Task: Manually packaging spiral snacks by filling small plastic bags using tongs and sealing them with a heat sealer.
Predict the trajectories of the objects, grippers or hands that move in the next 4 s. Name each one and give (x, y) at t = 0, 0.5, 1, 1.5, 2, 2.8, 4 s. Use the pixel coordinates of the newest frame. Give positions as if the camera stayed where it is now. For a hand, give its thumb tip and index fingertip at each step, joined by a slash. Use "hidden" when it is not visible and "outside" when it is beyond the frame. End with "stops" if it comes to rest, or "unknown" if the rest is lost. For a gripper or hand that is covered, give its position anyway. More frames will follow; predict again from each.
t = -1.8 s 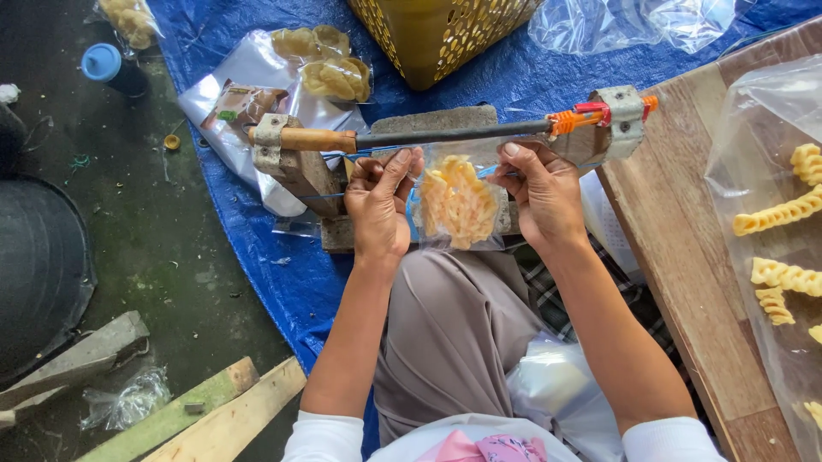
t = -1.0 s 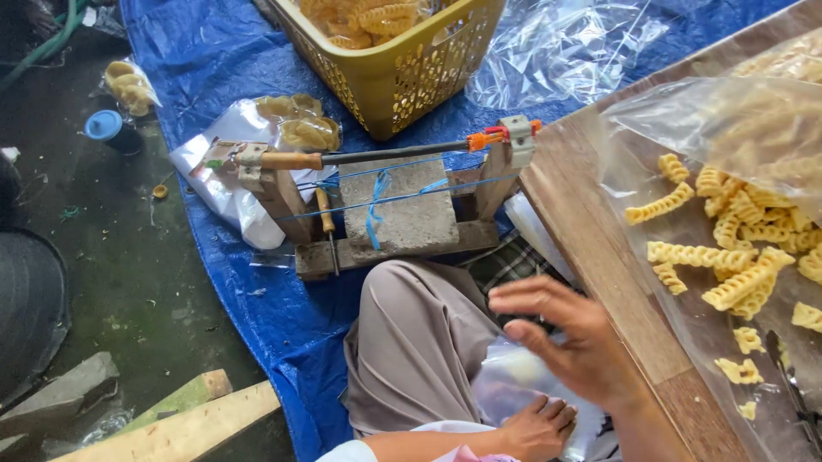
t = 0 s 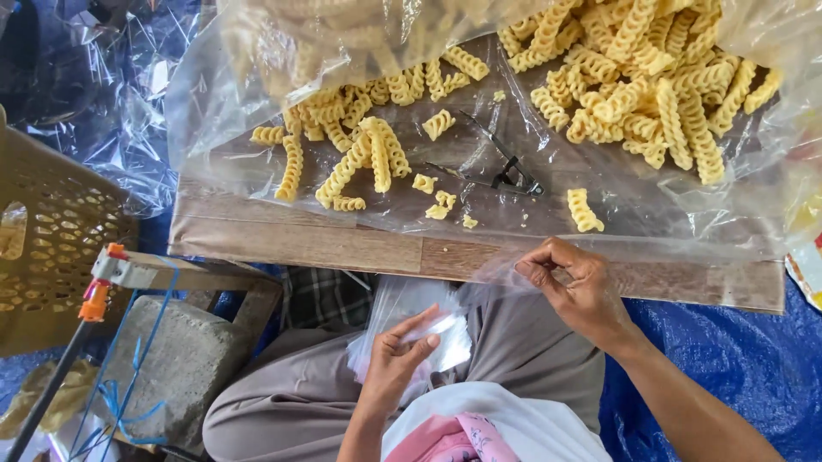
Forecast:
small clear plastic snack bag: (495, 276) (393, 251) (403, 260) (459, 234) (467, 186) (457, 154) (472, 186)
metal tongs with black handle: (498, 167) (498, 167) (715, 172) (646, 128) (663, 79) (684, 96) (527, 145)
left hand: (440, 340)/(445, 325) (368, 284)/(368, 271) (377, 281)/(383, 275) (427, 254)/(432, 248) (431, 213)/(443, 206) (441, 199)/(461, 179) (407, 189)/(451, 183)
right hand: (517, 276)/(517, 276) (485, 185)/(519, 137) (705, 192)/(753, 157) (649, 141)/(667, 121) (716, 85)/(697, 50) (680, 140)/(714, 83) (588, 122)/(538, 110)

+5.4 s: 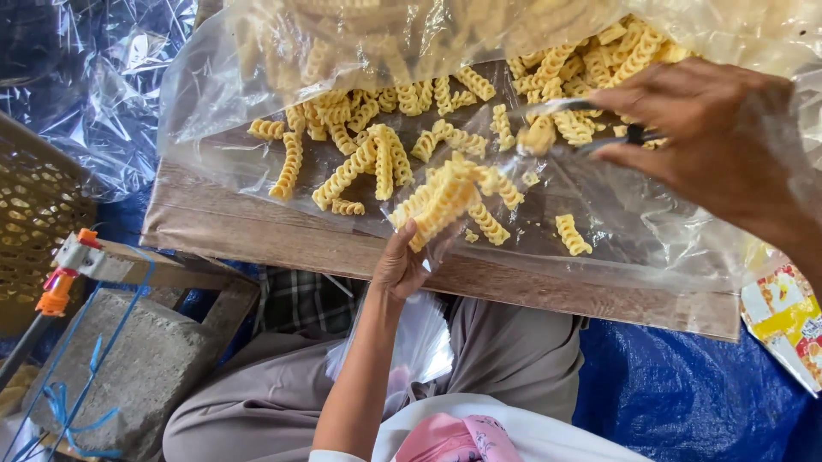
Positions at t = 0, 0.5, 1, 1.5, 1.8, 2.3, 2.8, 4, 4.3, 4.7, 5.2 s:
small clear plastic snack bag: (447, 195) (409, 194) (432, 196) (426, 183) (408, 192) (325, 289) (231, 365) (75, 424) (65, 401) (36, 386) (62, 389)
metal tongs with black handle: (593, 126) (548, 195) (545, 144) (528, 186) (519, 192) (504, 203) stops
left hand: (412, 226)/(431, 210) (381, 232)/(406, 196) (396, 239)/(417, 210) (389, 230)/(407, 197) (320, 250)/(394, 203) (285, 264)/(274, 227) (166, 325)/(175, 311) outside/(2, 434) outside outside outside
right hand: (606, 147)/(604, 98) (557, 211)/(569, 174) (608, 136)/(583, 123) (529, 201)/(548, 158) (471, 142)/(460, 136) (321, 271)/(328, 258) (233, 318)/(249, 308) (64, 335)/(85, 332) (98, 339)/(75, 325) (58, 343)/(67, 339) (64, 315)/(75, 314)

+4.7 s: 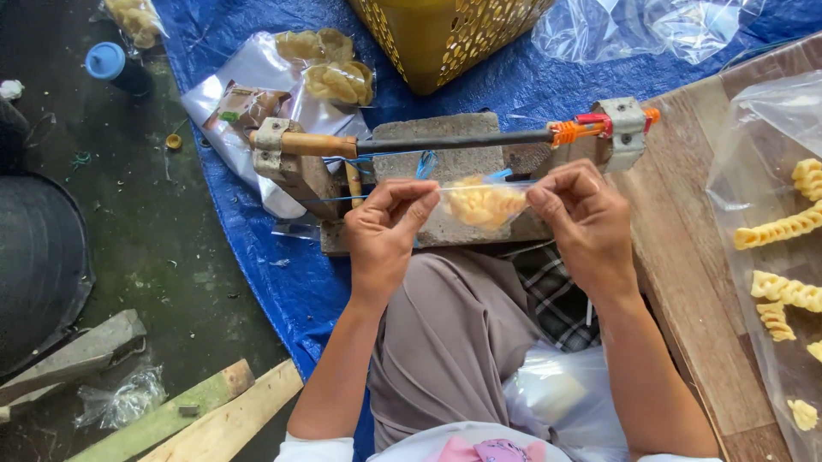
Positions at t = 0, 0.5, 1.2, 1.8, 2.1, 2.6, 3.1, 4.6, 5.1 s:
small clear plastic snack bag: (483, 204) (457, 205) (566, 400) hidden hidden hidden hidden hidden hidden
small clear plastic snack bag: hidden hidden hidden hidden (598, 444) outside (719, 391) outside outside
left hand: (438, 196)/(433, 188) (408, 160)/(383, 178) (458, 251)/(467, 252) outside/(585, 455) (578, 461)/(584, 459) (639, 444)/(636, 439) (663, 390)/(664, 378) (804, 339)/(797, 334) outside
right hand: (529, 192)/(534, 194) (517, 156)/(517, 161) (573, 304)/(569, 310) (643, 411)/(623, 392) outside/(649, 453) outside outside outside outside

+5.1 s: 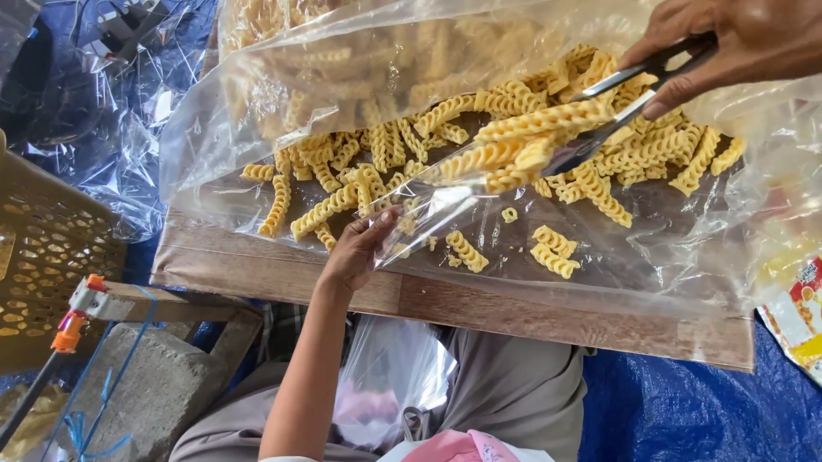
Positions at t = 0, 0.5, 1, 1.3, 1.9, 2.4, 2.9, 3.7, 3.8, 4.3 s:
small clear plastic snack bag: (430, 205) (459, 185) (417, 190) (419, 203) (420, 248) (420, 237) (403, 222) (400, 235) (411, 239) (452, 307)
metal tongs with black handle: (623, 103) (586, 73) (628, 46) (538, 166) (494, 186) (485, 171) (539, 204) (555, 146) (533, 165) (532, 194)
left hand: (387, 219)/(398, 211) (413, 212)/(420, 208) (405, 221)/(423, 213) (376, 230)/(393, 232) (366, 253)/(396, 229) (392, 257)/(406, 228) (366, 254)/(393, 221) (357, 279)/(372, 257) (365, 282)/(381, 263) (408, 342)/(426, 320)
right hand: (656, 116)/(622, 77) (615, 98)/(581, 40) (642, 83)/(633, 28) (574, 147)/(566, 139) (569, 162)/(540, 152) (541, 156)/(506, 139) (555, 226)/(580, 189) (617, 136)/(594, 119) (592, 158)/(568, 147) (592, 199)/(563, 149)

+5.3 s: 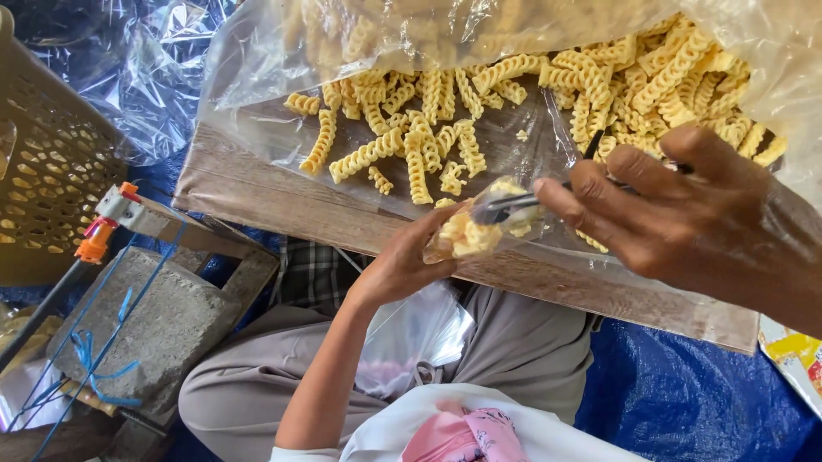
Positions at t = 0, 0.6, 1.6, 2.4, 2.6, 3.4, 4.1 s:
small clear plastic snack bag: (478, 225) (444, 232) (325, 269) (115, 358) (105, 356) (103, 351) outside
metal tongs with black handle: (539, 199) (549, 178) (559, 187) stops
left hand: (456, 269)/(461, 212) (443, 286)/(434, 210) (244, 252)/(272, 248) (62, 386)/(54, 379) (42, 381)/(36, 392) (19, 374)/(21, 403) (436, 371)/(429, 352)
right hand: (614, 175)/(565, 166) (538, 194)/(557, 158) (355, 206)/(348, 223) (155, 311)/(148, 309) (122, 305)/(134, 302) (104, 285)/(113, 282) outside

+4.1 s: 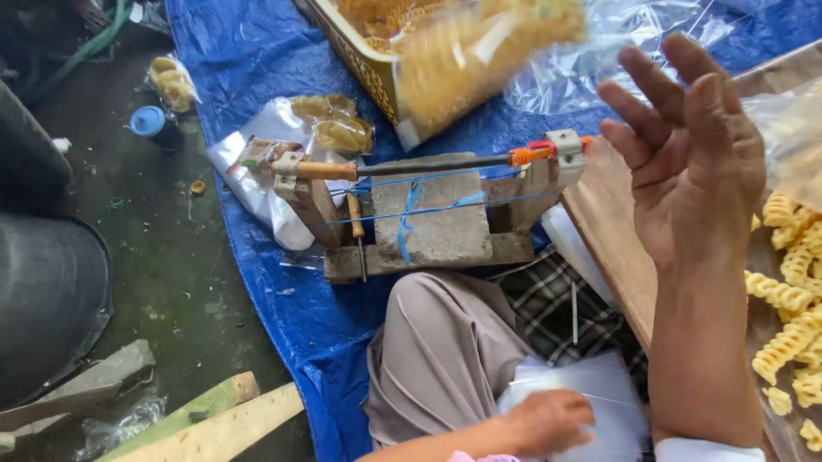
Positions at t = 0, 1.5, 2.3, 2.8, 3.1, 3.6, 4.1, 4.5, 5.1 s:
small clear plastic snack bag: hidden (745, 451) (658, 427) (730, 414) (649, 357) (697, 374) outside outside outside
left hand: (577, 433)/(585, 415) (666, 419)/(653, 415) (643, 418)/(642, 390) (635, 372)/(624, 372) (605, 347)/(603, 348) (640, 353)/(641, 358) (759, 354)/(754, 354) outside outside
right hand: (679, 117)/(661, 79) outside (710, 434)/(702, 438) outside outside outside outside outside outside

